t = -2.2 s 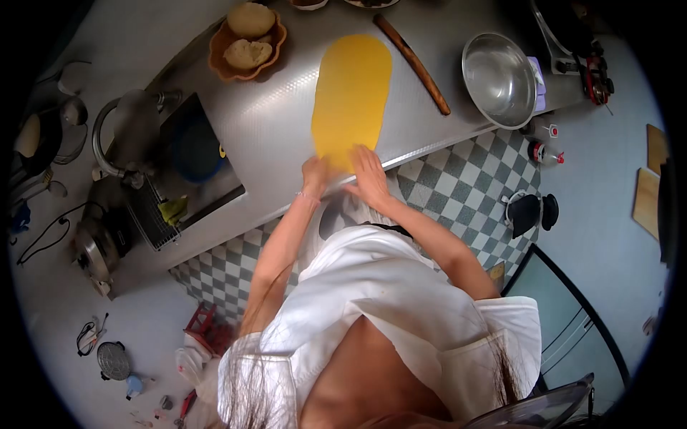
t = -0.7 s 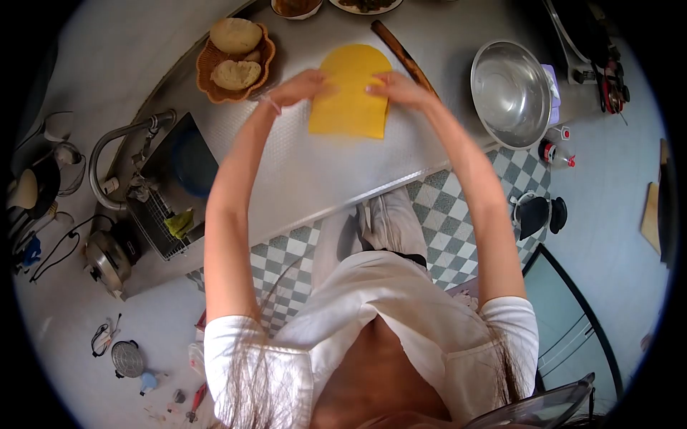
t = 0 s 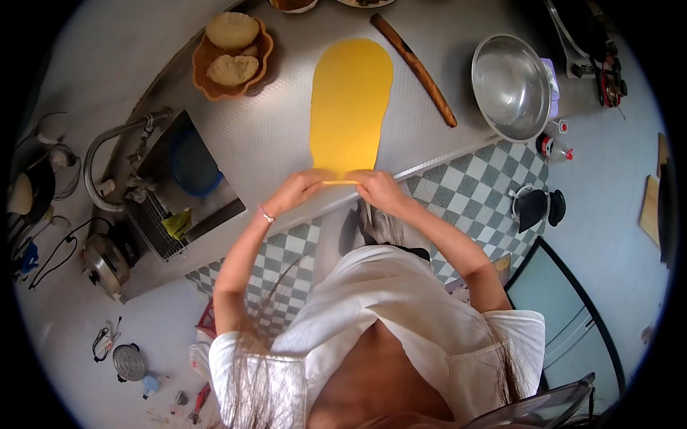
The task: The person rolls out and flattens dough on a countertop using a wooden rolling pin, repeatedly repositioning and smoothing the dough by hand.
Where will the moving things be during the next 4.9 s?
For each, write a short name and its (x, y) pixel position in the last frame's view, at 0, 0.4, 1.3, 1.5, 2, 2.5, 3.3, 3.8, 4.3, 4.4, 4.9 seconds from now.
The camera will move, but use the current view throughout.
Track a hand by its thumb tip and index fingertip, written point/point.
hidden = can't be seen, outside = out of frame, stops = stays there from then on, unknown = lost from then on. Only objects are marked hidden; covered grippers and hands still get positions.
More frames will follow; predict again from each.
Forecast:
yellow dough sheet: (349, 109) (351, 115) (350, 115) (349, 114) (348, 114) (344, 116) (344, 123) (341, 132) (338, 185) (339, 191) (344, 116)
left hand: (322, 184)/(330, 177) (318, 182)/(318, 174) (326, 158)/(323, 165) (313, 155)/(316, 161) (311, 125)/(304, 115) (328, 65)/(317, 62) (344, 63)/(351, 56) (337, 73)/(349, 63) (298, 219)/(316, 211) (302, 215)/(321, 206) (332, 50)/(329, 48)
right hand: (359, 185)/(350, 178) (364, 191)/(359, 185) (366, 164)/(373, 168) (371, 160)/(372, 162) (387, 99)/(390, 87) (373, 51)/(379, 46) (369, 66)/(372, 57) (368, 88)/(369, 84) (353, 223)/(345, 215) (354, 218)/(343, 207) (363, 49)/(369, 51)

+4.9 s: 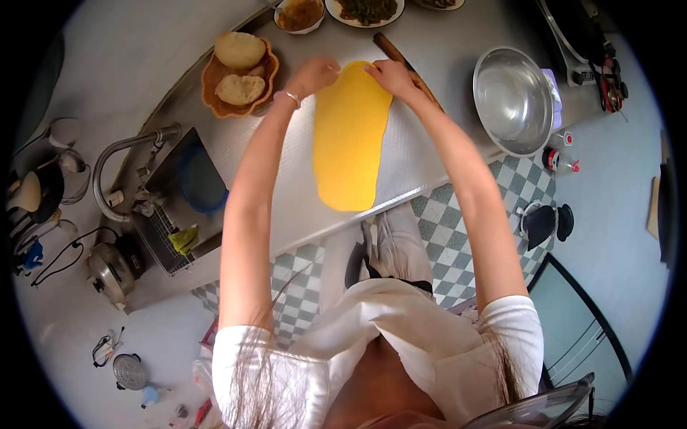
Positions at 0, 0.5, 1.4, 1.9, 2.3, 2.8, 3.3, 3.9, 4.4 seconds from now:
wooden rolling pin: (410, 71) (410, 71) (410, 71) (410, 71) (410, 71) (415, 83) (426, 72) (343, 192) (340, 205)
left hand: (335, 71)/(333, 68) (320, 176)/(311, 171) (328, 184)/(323, 187) (319, 178)/(319, 176) (332, 194)/(328, 194) (344, 222)/(337, 207) (375, 228)/(354, 212) (342, 237)/(326, 235) (333, 245)/(322, 242)
right hand: (366, 69)/(372, 71) (400, 148)/(399, 140) (364, 185)/(373, 180) (365, 179)/(367, 177) (364, 198)/(373, 192) (420, 148)/(429, 127) (434, 127)/(435, 110) (351, 180)/(335, 187) (353, 193)/(333, 198)

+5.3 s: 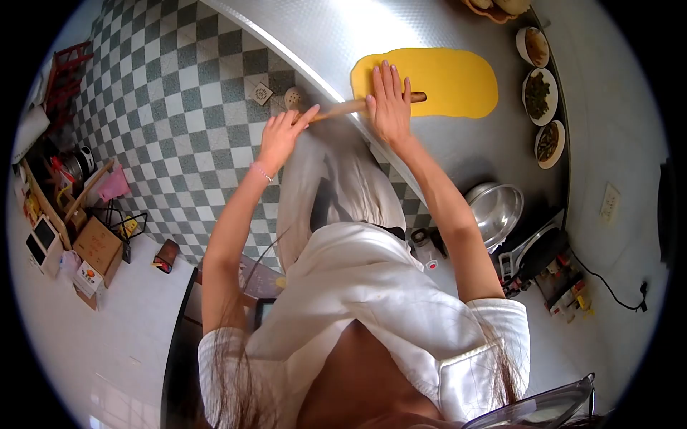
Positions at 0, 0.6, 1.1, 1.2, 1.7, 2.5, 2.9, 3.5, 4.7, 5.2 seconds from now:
wooden rolling pin: (352, 106) (356, 127) (340, 84) (337, 75) (348, 109) (362, 119) (370, 71) (372, 56) (418, 115) (458, 95)
left hand: (303, 126)/(317, 107) (292, 149)/(320, 134) (289, 83)/(269, 60) (280, 65)/(259, 47) (304, 130)/(296, 105) (301, 141)/(327, 122) (312, 84)/(330, 63) (338, 52)/(346, 28) (399, 93)/(415, 85) (440, 81)/(456, 71)
right hand: (369, 95)/(376, 68) (374, 127)/(377, 110) (350, 56)/(362, 28) (344, 38)/(360, 11) (369, 105)/(378, 77) (394, 118)/(400, 102) (405, 73)/(413, 58) (399, 48)/(415, 25) (445, 145)/(459, 138) (483, 125)/(504, 121)

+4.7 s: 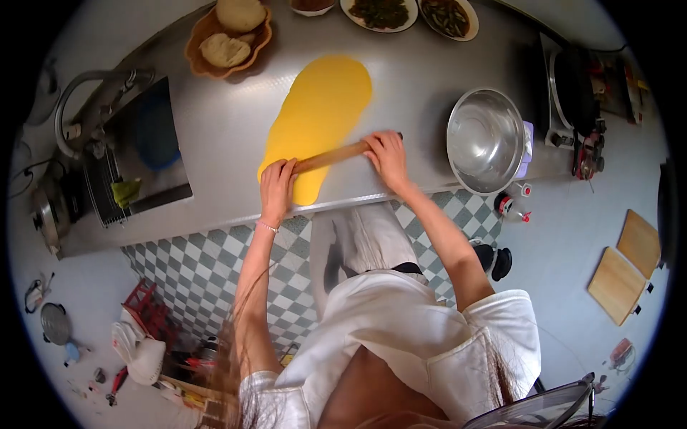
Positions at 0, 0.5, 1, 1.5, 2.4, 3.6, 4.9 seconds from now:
wooden rolling pin: (333, 157) (341, 99) (335, 86) (330, 85) (303, 71) (357, 109) (340, 114)
left hand: (294, 175)/(293, 159) (303, 129)/(299, 110) (312, 128)/(301, 107) (306, 121)/(298, 106) (277, 92)/(259, 81) (325, 153)/(334, 129) (299, 117)/(302, 94)
right hand: (367, 154)/(366, 138) (374, 98)/(379, 73) (360, 62)/(354, 41) (357, 71)/(348, 49) (322, 43)/(315, 28) (391, 82)/(385, 76) (366, 142)/(380, 116)

